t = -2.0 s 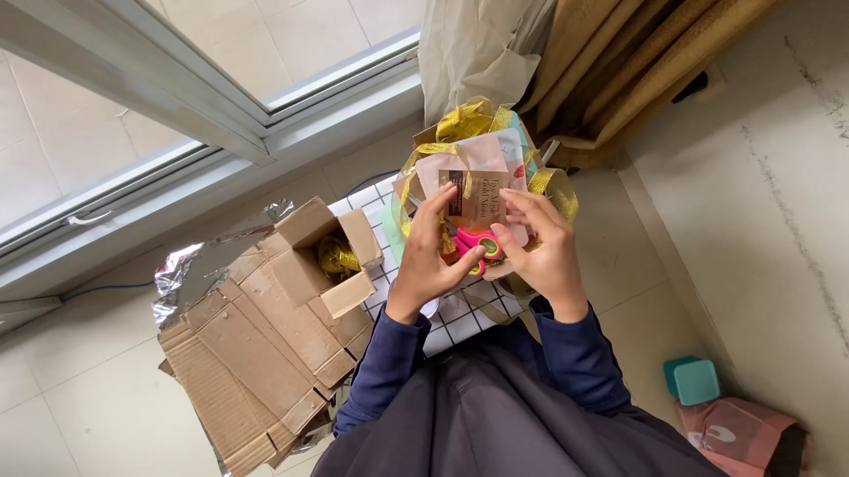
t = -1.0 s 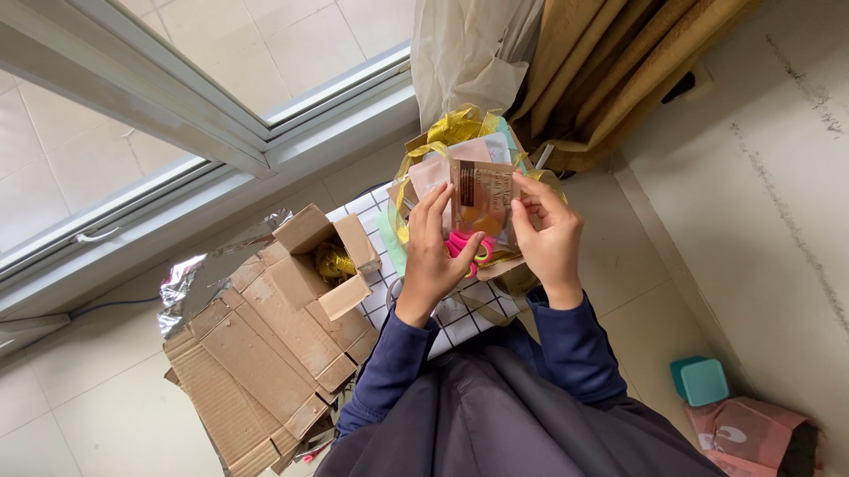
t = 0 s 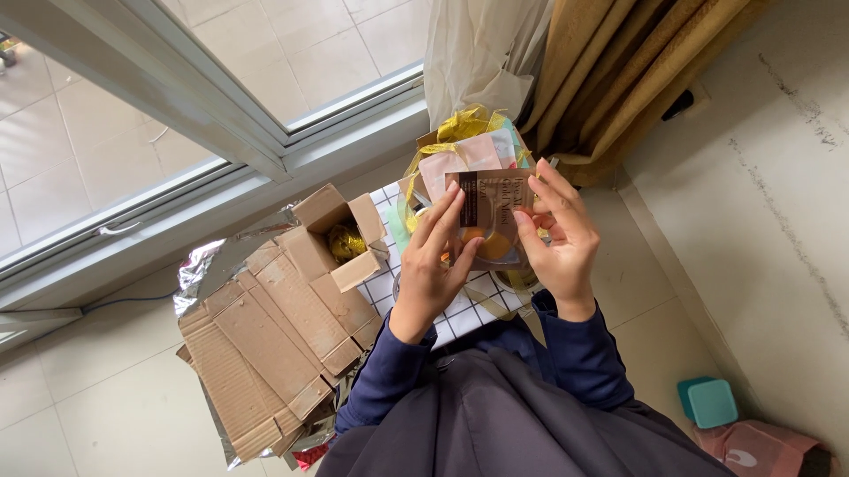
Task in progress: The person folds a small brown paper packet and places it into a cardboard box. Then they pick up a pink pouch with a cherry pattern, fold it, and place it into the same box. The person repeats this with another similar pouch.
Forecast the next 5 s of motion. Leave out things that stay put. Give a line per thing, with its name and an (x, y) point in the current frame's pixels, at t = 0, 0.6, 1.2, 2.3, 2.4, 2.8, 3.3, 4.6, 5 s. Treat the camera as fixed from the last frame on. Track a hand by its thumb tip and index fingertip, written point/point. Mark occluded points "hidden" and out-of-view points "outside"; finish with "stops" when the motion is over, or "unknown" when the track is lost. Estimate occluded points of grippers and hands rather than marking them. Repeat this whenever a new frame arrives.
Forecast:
small brown packet: (490, 217) (424, 247) (340, 261) (312, 232) (311, 228) (311, 222) (299, 223) (304, 213) (306, 215)
left hand: (481, 238)/(462, 192) (423, 269)/(396, 234) (340, 278)/(292, 247) (311, 253)/(255, 220) (312, 249)/(263, 220) (309, 238)/(265, 217) (301, 242)/(234, 223) (298, 239)/(256, 218) (299, 239)/(258, 219)
right hand: (518, 212)/(531, 181) (448, 237)/(460, 195) (357, 257)/(338, 214) (335, 231)/(324, 174) (335, 226)/(326, 169) (330, 221)/(323, 177) (323, 222)/(310, 195) (325, 213)/(310, 184) (321, 216)/(305, 189)

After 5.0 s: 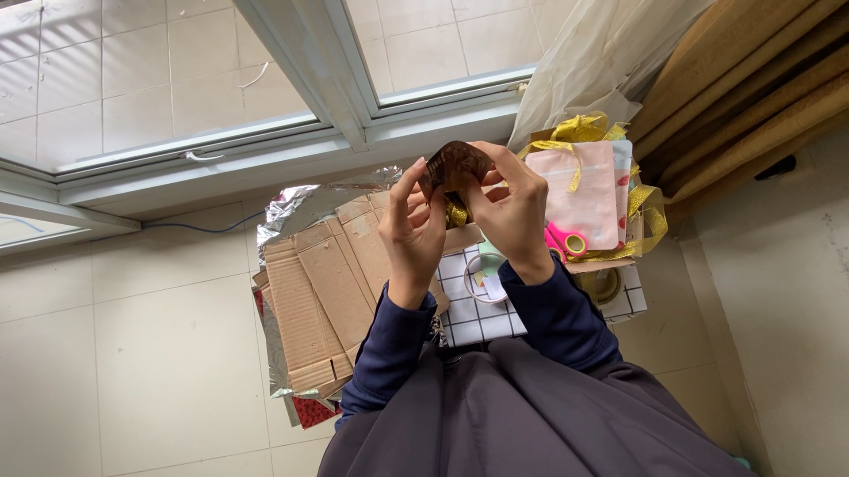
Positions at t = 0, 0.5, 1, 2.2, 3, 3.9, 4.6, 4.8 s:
small brown packet: (455, 168) (452, 175) (454, 178) (449, 193) (450, 200) (450, 205) stops
left hand: (437, 190)/(418, 160) (436, 192)/(417, 165) (434, 198)/(418, 169) (436, 200)/(419, 183) (431, 198)/(425, 193) (434, 200)/(432, 201) stops
right hand: (465, 174)/(465, 143) (463, 177)/(461, 151) (463, 178)/(463, 152) (471, 182)/(456, 171) (475, 185)/(463, 171) (465, 186)/(459, 187) stops

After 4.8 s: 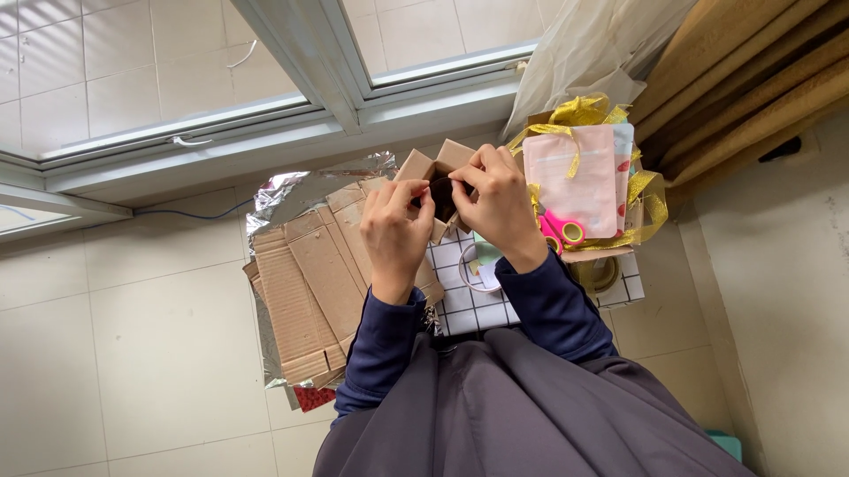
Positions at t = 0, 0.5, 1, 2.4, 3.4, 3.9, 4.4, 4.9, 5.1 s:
pink cherry-pattern pouch: (572, 182) (572, 182) (572, 182) (591, 168) (585, 167) (590, 162) (642, 165) (658, 175) (621, 177)
left hand: (423, 194)/(426, 188) (436, 191)/(432, 184) (483, 215)/(482, 203) (603, 220)/(603, 200) (616, 208)/(616, 192) (622, 208)/(627, 193) (642, 240)/(666, 194) (597, 218)/(617, 193) (569, 216)/(567, 185)
right hand: (458, 179)/(453, 179) (454, 180)/(450, 171) (487, 206)/(486, 192) (613, 214)/(621, 209) (618, 211)/(624, 194) (628, 200)/(626, 187) (666, 206)/(667, 203) (640, 219)/(639, 199) (629, 214)/(637, 200)

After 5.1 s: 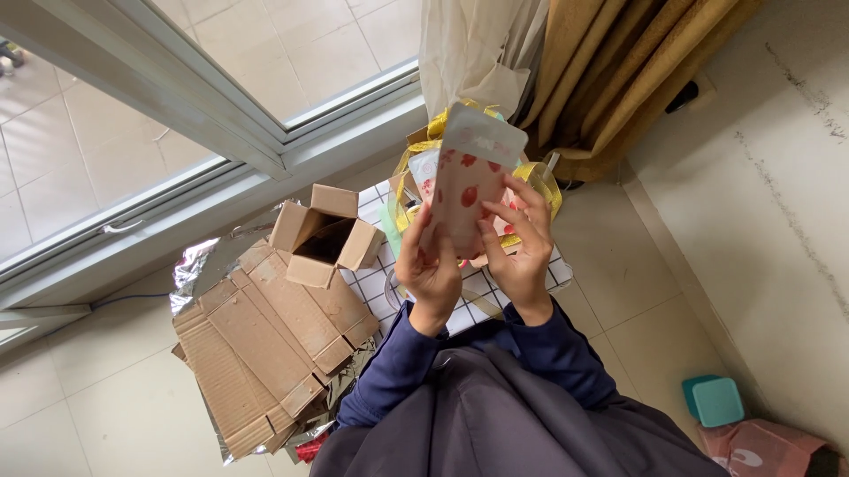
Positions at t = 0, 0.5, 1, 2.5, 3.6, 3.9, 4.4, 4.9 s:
pink cherry-pattern pouch: (471, 183) (480, 184) (463, 196) (318, 247) (321, 260) (330, 257) (321, 256) (323, 257)
left hand: (438, 230)/(420, 203) (455, 226)/(439, 194) (464, 251)/(468, 225) (328, 277)/(292, 247) (314, 279)/(261, 247) (318, 276)/(301, 258) (308, 270)/(301, 273) (312, 268)/(304, 267)
right hand: (481, 218)/(484, 204) (497, 218)/(511, 191) (488, 217)/(501, 190) (369, 254)/(367, 218) (361, 249)/(364, 251) (372, 241)/(375, 251) (369, 252)/(376, 267) (366, 256)/(378, 279)

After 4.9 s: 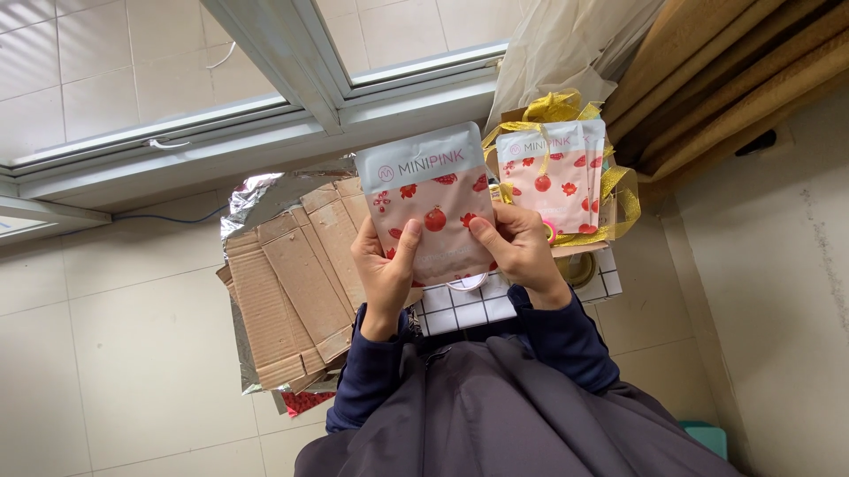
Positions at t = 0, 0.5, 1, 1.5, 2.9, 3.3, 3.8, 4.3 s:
pink cherry-pattern pouch: (430, 207) (436, 211) (440, 216) (444, 218) (438, 219) (442, 215) (438, 212) (437, 199)
left hand: (421, 215)/(411, 213) (438, 224)/(416, 208) (436, 226)/(414, 204) (443, 230)/(424, 211) (428, 222)/(417, 214) (434, 229)/(419, 213) (432, 225)/(414, 206) (431, 230)/(360, 180)
right hand: (470, 216)/(476, 242) (463, 213)/(467, 224) (476, 219)/(476, 235) (483, 212)/(475, 226) (471, 222)/(468, 241) (470, 213)/(468, 240) (465, 214)/(459, 224) (471, 207)/(476, 175)

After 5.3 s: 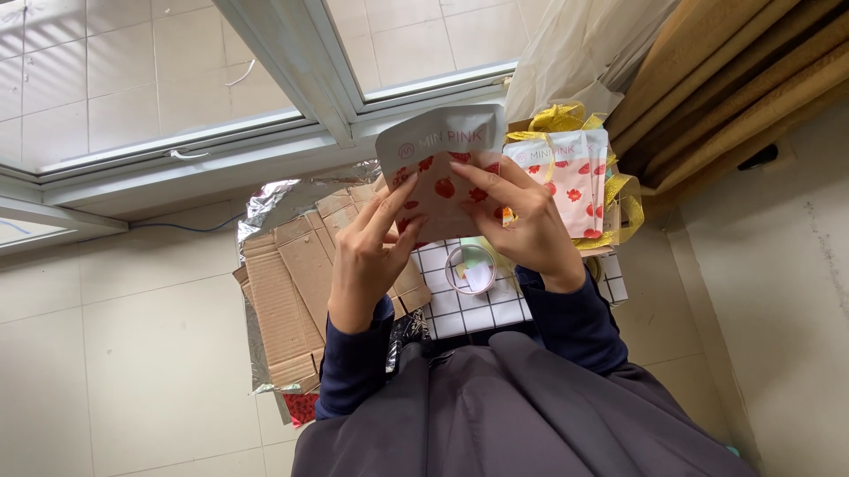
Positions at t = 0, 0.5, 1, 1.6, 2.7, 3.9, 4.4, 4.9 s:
pink cherry-pattern pouch: (443, 174) (435, 129) (421, 129) (415, 133) (413, 134) (413, 138) (400, 139) (405, 140)
left hand: (421, 215)/(418, 181) (407, 178)/(418, 154) (396, 169)/(405, 142) (396, 175)/(401, 146) (391, 171)/(403, 145) (394, 182)/(399, 152) stops
right hand: (463, 203)/(453, 165) (452, 147)/(428, 128) (438, 146)/(421, 128) (433, 149)/(414, 128) (444, 145)/(414, 135) (456, 162)/(432, 121) (432, 160)/(405, 146) (437, 157)/(415, 147)

